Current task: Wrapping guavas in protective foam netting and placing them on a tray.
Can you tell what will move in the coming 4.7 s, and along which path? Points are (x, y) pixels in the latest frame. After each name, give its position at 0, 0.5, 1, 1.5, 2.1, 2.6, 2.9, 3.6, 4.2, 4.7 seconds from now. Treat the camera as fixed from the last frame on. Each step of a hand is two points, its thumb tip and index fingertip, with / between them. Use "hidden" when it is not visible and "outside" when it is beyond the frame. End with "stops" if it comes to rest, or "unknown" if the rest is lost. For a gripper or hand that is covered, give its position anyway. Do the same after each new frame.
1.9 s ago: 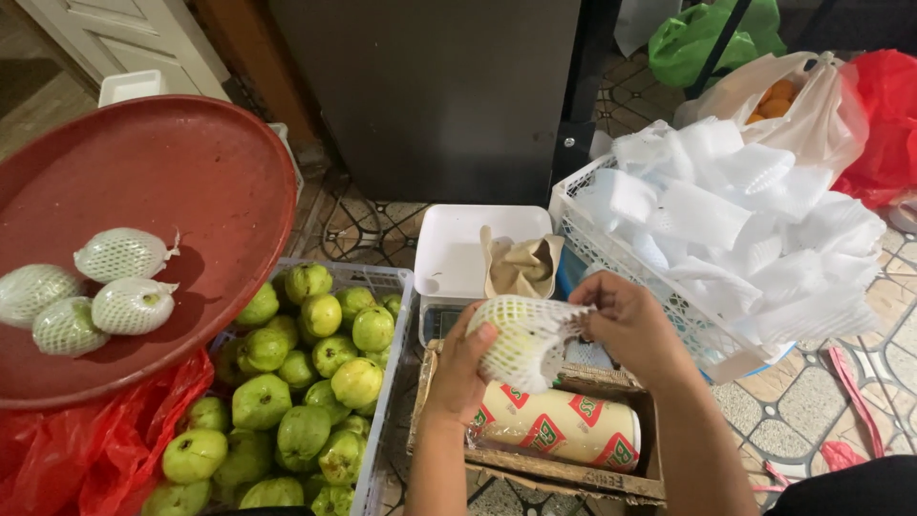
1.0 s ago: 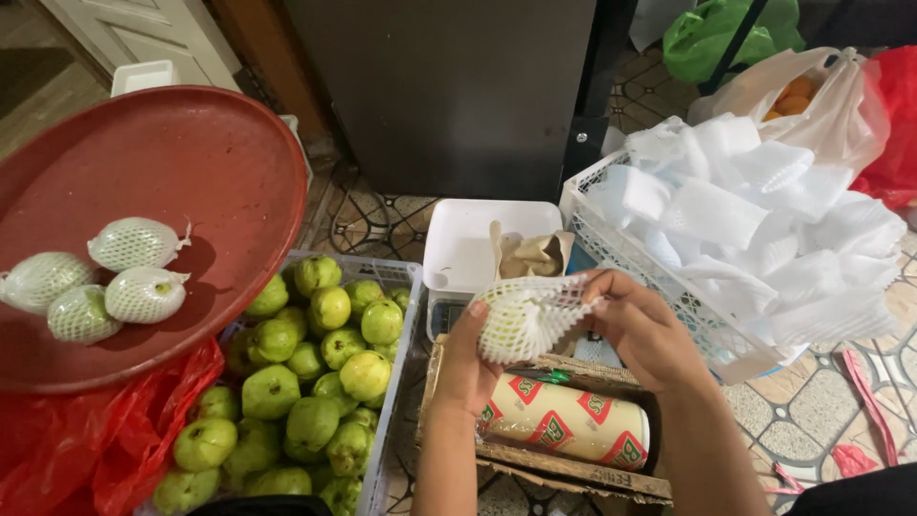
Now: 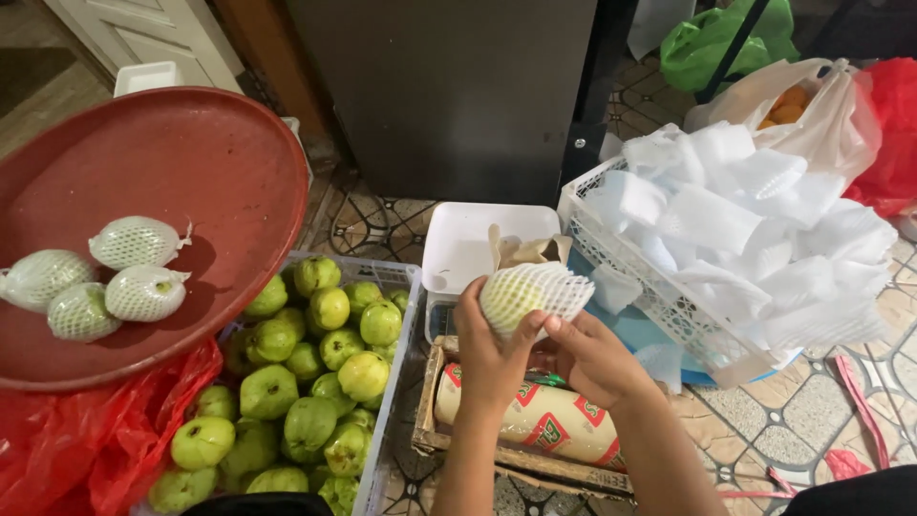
guava in white foam net: (530, 300) (550, 289) (553, 292) (531, 290) (533, 297) (527, 307) (530, 314) (537, 322) (547, 331) (530, 319)
left hand: (551, 312)/(488, 278) (564, 334)/(499, 273) (557, 343)/(486, 268) (523, 313)/(492, 269) (560, 353)/(494, 265) (550, 347)/(498, 281) (555, 356)/(506, 285) (557, 360)/(519, 293) (563, 368)/(534, 309) (542, 336)/(515, 299)
right hand: (543, 314)/(528, 306) (562, 302)/(543, 296) (547, 319)/(546, 292) (543, 337)/(548, 282) (539, 314)/(537, 277) (557, 335)/(569, 255) (544, 325)/(549, 281) (567, 312)/(560, 281) (606, 288)/(600, 277) (589, 315)/(594, 313)

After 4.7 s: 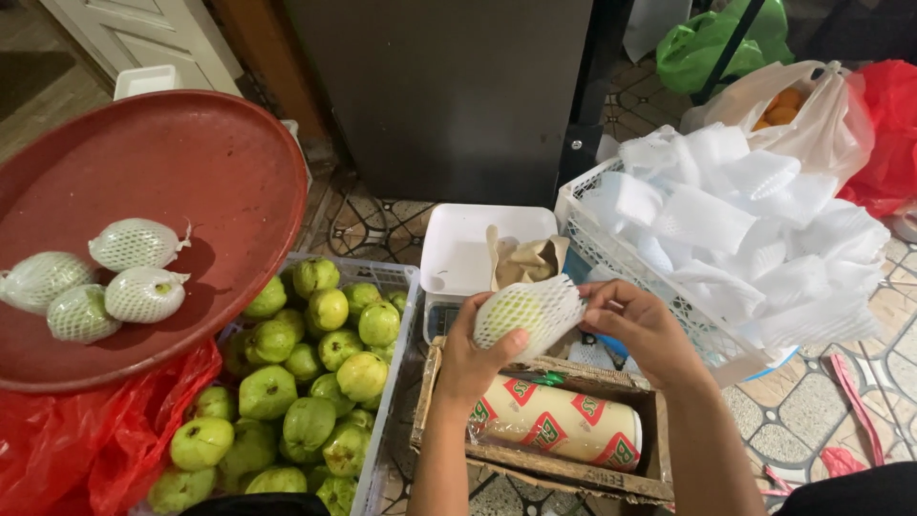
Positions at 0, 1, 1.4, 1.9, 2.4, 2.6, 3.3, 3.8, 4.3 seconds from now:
guava in white foam net: (527, 318) (546, 324) (538, 315) (538, 318) (539, 327) (534, 324) (533, 331) (536, 334) (544, 336)
left hand: (539, 335)/(513, 298) (570, 373)/(534, 296) (559, 351)/(525, 302) (550, 337)/(523, 314) (548, 398)/(511, 287) (548, 374)/(515, 290) (554, 355)/(532, 312) (546, 340)/(532, 327) (533, 325)/(528, 331)
right hand: (586, 314)/(591, 312) (560, 328)/(562, 295) (542, 354)/(550, 302) (541, 365)/(550, 308) (538, 353)/(551, 313) (542, 357)/(548, 319) (533, 381)/(548, 294) (537, 388)/(552, 292) (532, 388)/(549, 308)

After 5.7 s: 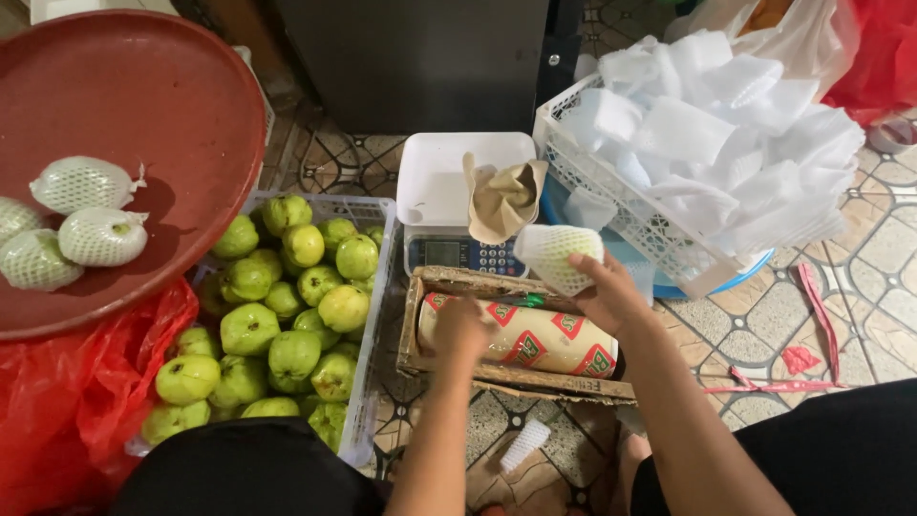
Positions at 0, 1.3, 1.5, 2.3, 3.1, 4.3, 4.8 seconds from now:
guava in white foam net: (560, 257) (546, 355) (541, 350) (594, 280) (593, 292) (528, 346) (542, 336)
left hand: (502, 330)/(482, 320) (498, 298)/(493, 297) (497, 298)/(493, 296) (484, 235)/(481, 238) (566, 271)/(572, 276) (567, 273)/(568, 277) (571, 300)/(572, 307)
right hand: (572, 256)/(577, 243) (542, 376)/(554, 313) (541, 367)/(549, 322) (596, 285)/(582, 267) (602, 282)/(591, 268) (541, 325)/(535, 340) (590, 322)/(538, 328)

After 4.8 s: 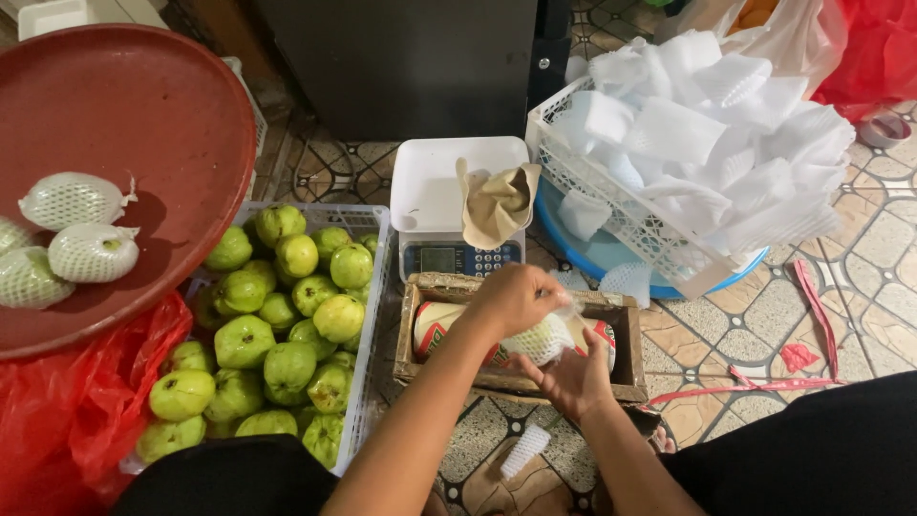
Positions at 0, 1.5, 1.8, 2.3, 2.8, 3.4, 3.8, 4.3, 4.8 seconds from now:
left hand: (565, 302)/(567, 309) (534, 307)/(515, 347) (545, 311)/(514, 350) (549, 309)/(514, 339) (530, 311)/(493, 339) (537, 302)/(500, 334) (537, 301)/(508, 337) stops
right hand: (586, 323)/(535, 331) (536, 336)/(535, 343) (529, 345)/(537, 334) (555, 347)/(557, 341) (573, 335)/(578, 335) (585, 332)/(593, 342) (605, 320)/(612, 329) (555, 339)/(559, 335) (590, 350)/(596, 356)

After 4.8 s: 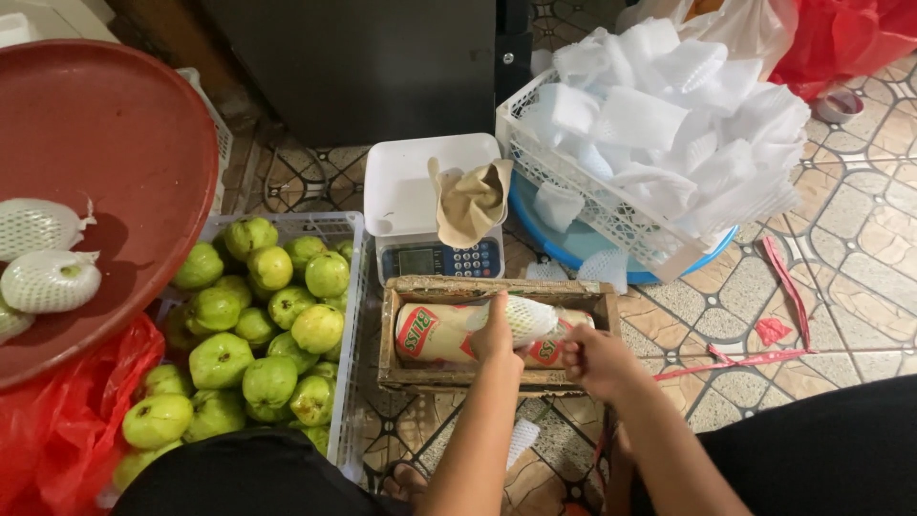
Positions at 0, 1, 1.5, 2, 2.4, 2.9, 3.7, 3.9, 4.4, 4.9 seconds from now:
guava in white foam net: (526, 320) (505, 323) (504, 324) (508, 339) (521, 357) (519, 381) (521, 407) stops
left hand: (511, 287)/(495, 330) (522, 289)/(467, 328) (521, 330)/(487, 313) (517, 360)/(502, 342) (487, 325)/(509, 361) (499, 357)/(490, 386) (504, 395)/(507, 407) (501, 394)/(499, 408) (502, 392)/(493, 406) (503, 395)/(489, 417)
right hand: (568, 338)/(574, 344) (523, 322)/(529, 345) (519, 309)/(515, 335) (508, 347)/(513, 358) (501, 381)/(500, 357) (582, 354)/(576, 355) (490, 294)/(516, 313) (477, 291)/(532, 304) (476, 293)/(524, 306) (479, 298)/(509, 320)

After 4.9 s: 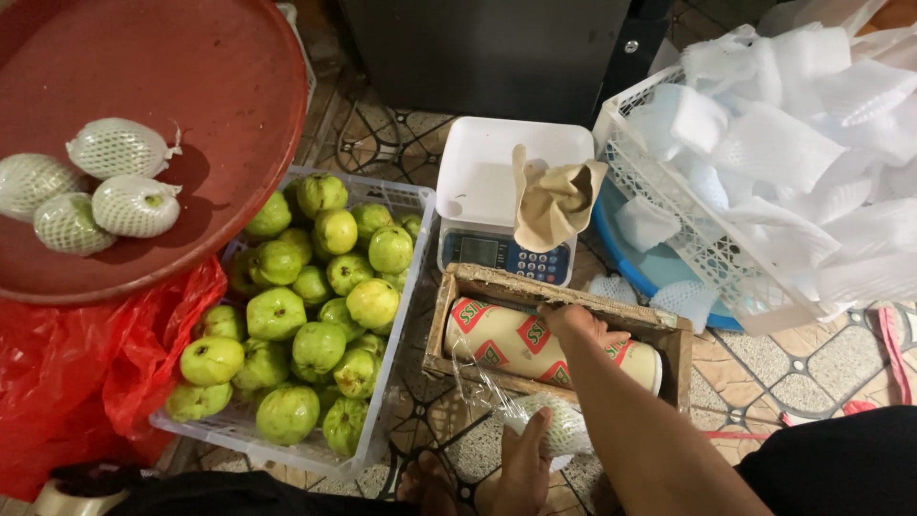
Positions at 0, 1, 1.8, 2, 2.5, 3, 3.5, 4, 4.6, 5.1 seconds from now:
guava in white foam net: (555, 424) (552, 425) (545, 423) (564, 421) (558, 406) (554, 416) (560, 414) (554, 415) (544, 421) (564, 437)
green utility knife: hidden (532, 308) (480, 303) (501, 289) (557, 295) (577, 306) (518, 363) (537, 369) (684, 387) (703, 337)
left hand: (545, 409)/(521, 422) (545, 409)/(529, 418) (558, 412)/(530, 413) (554, 408)/(539, 402) (549, 392)/(508, 403) (547, 405)/(519, 403) (549, 404)/(517, 405) (549, 404)/(507, 410) (545, 412)/(498, 416) (560, 424)/(561, 422)
right hand: (536, 299)/(561, 328) (589, 278)/(583, 284) (476, 306)/(482, 311) (508, 293)/(513, 303) (563, 302)/(563, 307) (601, 320)/(597, 318) (534, 371)/(531, 356) (555, 378)/(549, 359) (709, 390)/(702, 394) (721, 343)/(716, 340)

